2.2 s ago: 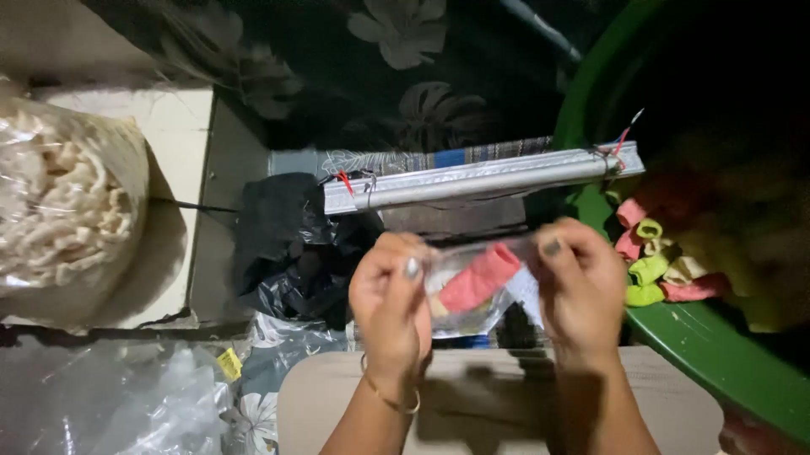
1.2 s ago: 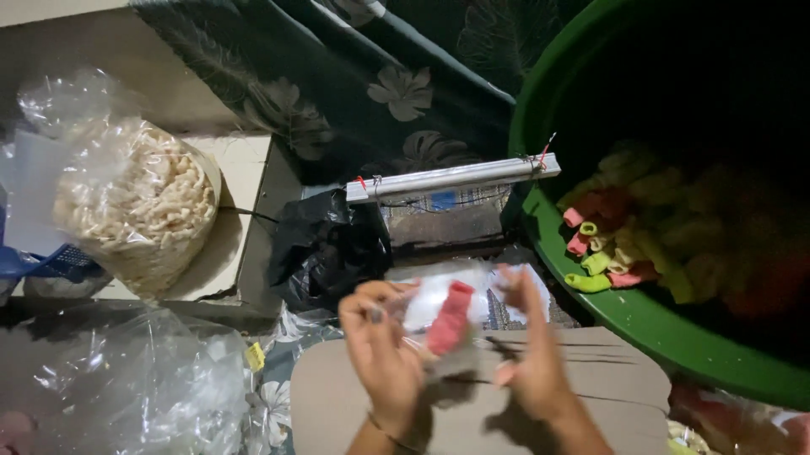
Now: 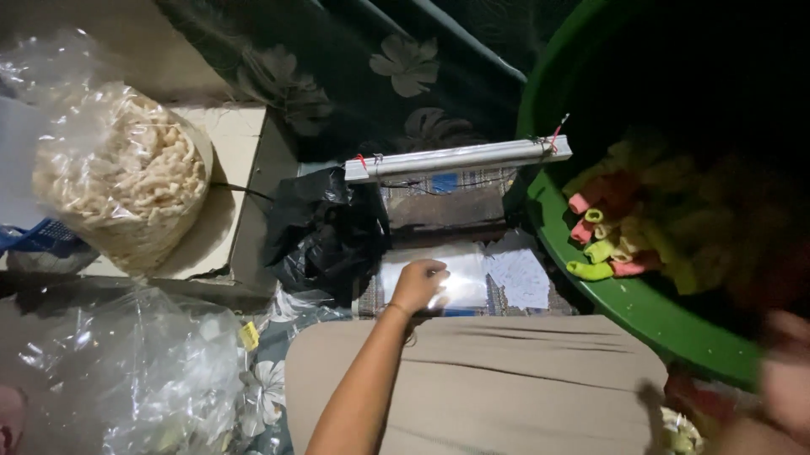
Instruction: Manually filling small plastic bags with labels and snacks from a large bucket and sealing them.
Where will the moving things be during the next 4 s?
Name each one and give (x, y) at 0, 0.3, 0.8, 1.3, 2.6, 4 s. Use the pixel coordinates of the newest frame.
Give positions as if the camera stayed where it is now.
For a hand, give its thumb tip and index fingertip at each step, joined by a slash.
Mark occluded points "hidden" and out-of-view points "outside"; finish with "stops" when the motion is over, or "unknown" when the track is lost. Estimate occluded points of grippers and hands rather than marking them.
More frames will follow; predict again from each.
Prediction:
small clear plastic bag: hidden (428, 280) (527, 378) (487, 366) (487, 358) (526, 383)
handful of pink and green tube snacks: (585, 219) (585, 219) (585, 219) (585, 219) (572, 215) (535, 343)
left hand: (444, 275)/(439, 267) (437, 290)/(429, 290) (506, 382)/(492, 393) (459, 298)/(473, 306) (459, 358)/(455, 362) (499, 355)/(509, 357)

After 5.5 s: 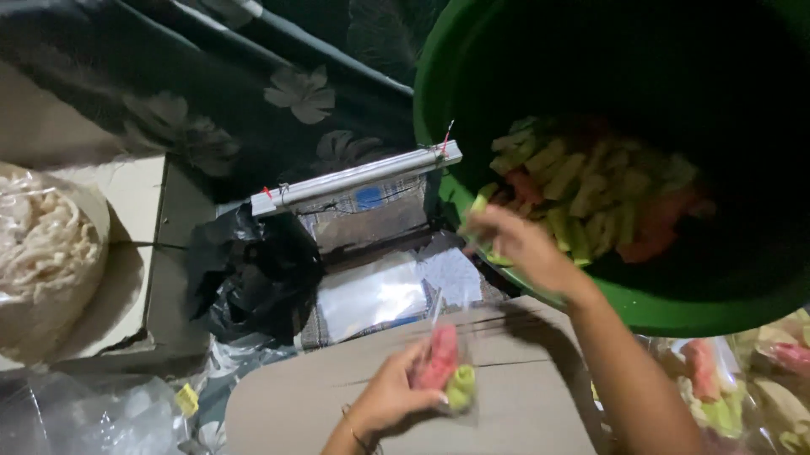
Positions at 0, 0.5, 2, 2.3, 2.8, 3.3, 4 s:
small clear plastic bag: (445, 360) (436, 369) (331, 287) (337, 288) (400, 324) (428, 344) (436, 352)
handful of pink and green tube snacks: (444, 369) (434, 373) (328, 294) (332, 297) (388, 330) (410, 344) hidden
cream tube snack: hidden hidden (344, 286) (348, 287) (408, 333) (445, 338) hidden
white printed paper label: hidden hidden hidden (446, 284) (412, 306) (444, 357) (437, 353)
left hand: (447, 401)/(446, 342) (437, 410)/(420, 339) (358, 314)/(318, 277) (362, 316)/(324, 278) (397, 353)/(382, 289) (414, 381)/(402, 314) (430, 357)/(426, 312)
right hand: (496, 250)/(473, 223) (577, 185)/(609, 185) (471, 292)/(460, 286) (462, 282)/(450, 274) (434, 309)/(428, 307) (473, 327)/(453, 311) (447, 312)/(431, 306)

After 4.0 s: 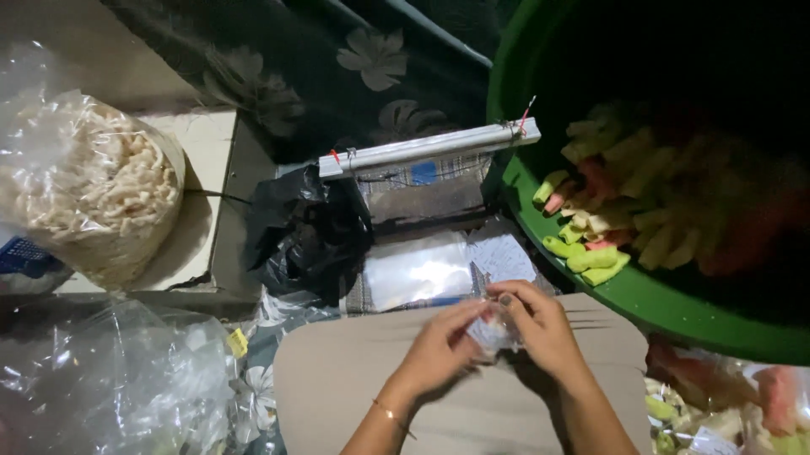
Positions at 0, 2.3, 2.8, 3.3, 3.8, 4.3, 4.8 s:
small clear plastic bag: (489, 332) (483, 344) (478, 316) (474, 283) (442, 261) (425, 220) (417, 211)
handful of pink and green tube snacks: hidden (469, 333) (467, 309) (468, 275) (434, 284) (418, 247) (411, 237)
cream tube snack: hidden hidden (482, 315) (484, 282) (449, 285) (433, 244) (426, 232)
white printed paper label: (489, 334) hidden (475, 331) (455, 293) (441, 265) (425, 221) (417, 209)
left hand: (483, 336)/(482, 292) (440, 369)/(439, 354) (440, 311)/(460, 297) (435, 284)/(436, 282) (398, 226)/(398, 227) (382, 188)/(383, 190) (377, 177)/(376, 181)
right hand: (504, 294)/(487, 286) (548, 371)/(548, 351) (536, 316)/(513, 306) (514, 282)/(503, 275) (476, 218)/(472, 217) (455, 171)/(455, 170) (446, 161)/(449, 165)

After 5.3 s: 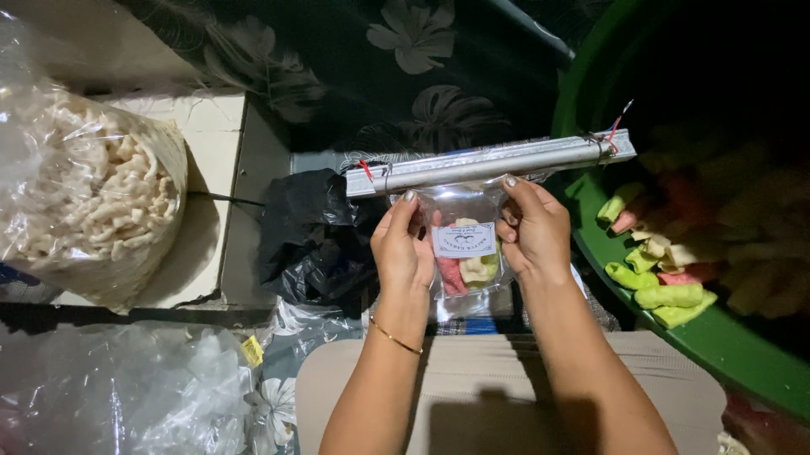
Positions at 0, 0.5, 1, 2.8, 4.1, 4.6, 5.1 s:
small clear plastic bag: (464, 243) (476, 288) (519, 401) hidden hidden hidden hidden
small clear plastic bag: hidden hidden hidden (459, 290) (475, 403) outside outside
handful of pink and green tube snacks: (454, 273) (451, 268) (482, 373) hidden hidden hidden hidden
cream tube snack: (473, 269) (474, 273) (497, 401) hidden hidden hidden hidden
left hand: (415, 198)/(413, 200) (429, 253)/(428, 259) (462, 368)/(465, 377) (457, 307)/(460, 320) (445, 326)/(464, 332) (542, 425)/(553, 434) (536, 419)/(539, 396)
right hand: (504, 181)/(506, 185) (510, 250)/(537, 215) (586, 391)/(574, 388) outside outside (569, 439)/(560, 364) (577, 439)/(578, 436)

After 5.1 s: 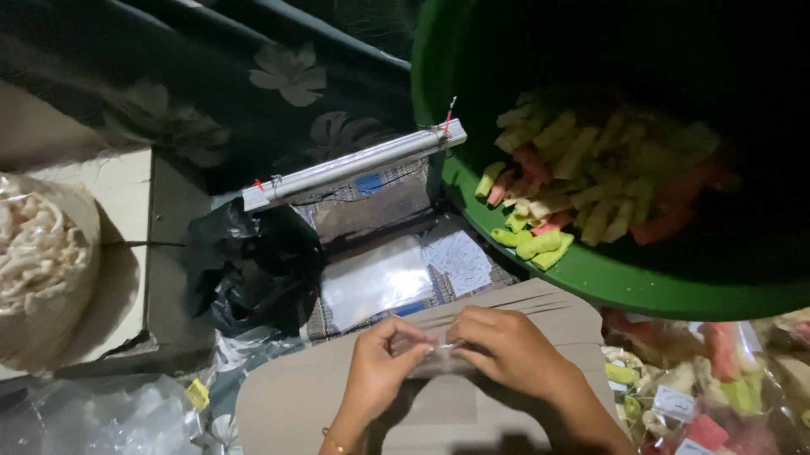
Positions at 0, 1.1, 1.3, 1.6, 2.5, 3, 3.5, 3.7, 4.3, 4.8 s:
small clear plastic bag: (443, 379) (462, 397) (463, 396) (445, 392) (432, 364) (454, 380) (453, 389) (451, 379) (455, 393) (479, 410)
handful of green tube snacks: (535, 244) (535, 244) (576, 252) (579, 256) (534, 279) (427, 338) (421, 354) (432, 397) (450, 395) (469, 412)
left hand: (429, 347)/(428, 328) (420, 370)/(416, 369) (417, 369)/(408, 369) (388, 362)/(396, 355) (414, 355)/(414, 346) (446, 360)/(450, 353) (441, 365)/(453, 363) (432, 359)/(443, 358) (452, 408)/(455, 357) outside/(482, 375)
right hand: (457, 350)/(453, 345) (539, 256)/(529, 247) (553, 271)/(536, 248) (565, 277)/(545, 256) (538, 285)/(520, 259) (448, 333)/(431, 311) (446, 327)/(429, 311) (446, 326)/(434, 296) (481, 280)/(471, 255) (525, 247)/(512, 205)

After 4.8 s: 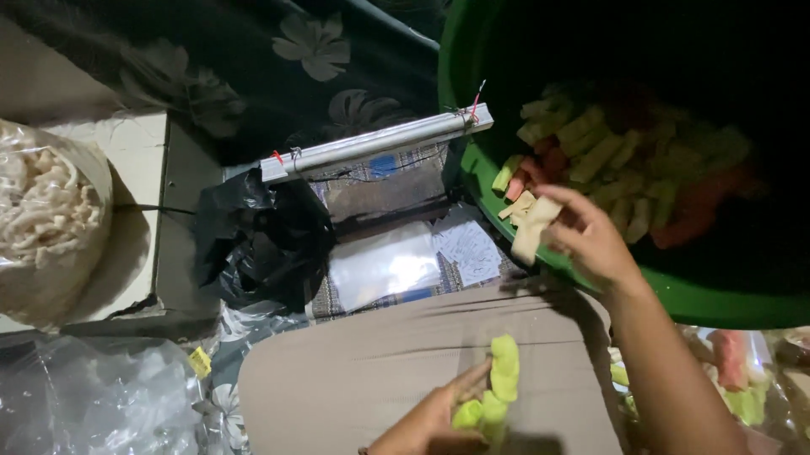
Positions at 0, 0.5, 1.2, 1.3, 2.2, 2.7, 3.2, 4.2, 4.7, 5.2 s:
small clear plastic bag: (491, 394) (470, 385) (450, 363) (453, 358) (458, 353) (450, 355) (454, 372) (443, 367) (441, 352) (442, 343)
handful of green tube snacks: (494, 392) (457, 404) (457, 370) (459, 367) (470, 363) (460, 375) (469, 373) (453, 373) (450, 363) (449, 347)
long cream tube snack: (534, 229) (486, 367) (436, 347) (443, 344) (451, 341) (442, 351) (442, 376) (431, 374) (426, 350) (429, 345)
small bunch of cream snack pieces: (516, 209) (516, 209) (521, 205) (522, 204) (479, 259) (456, 324) (451, 363) (440, 358) (433, 333) (439, 326)
left hand: (489, 442)/(495, 360) (465, 418)/(466, 347) (442, 399)/(448, 334) (448, 390)/(450, 325) (459, 378)/(462, 328) (451, 369)/(450, 316) (451, 398)/(464, 337) (450, 417)/(447, 341) (446, 380)/(437, 328) (448, 369)/(437, 315)
right hand: (549, 237)/(540, 193) (501, 351)/(483, 330) (519, 212)/(517, 195) (521, 209)/(518, 189) (496, 275)/(488, 261) (473, 332)/(452, 295) (480, 283)/(473, 294) (476, 257)/(474, 244) (484, 251)/(479, 245) (496, 257)/(485, 254)

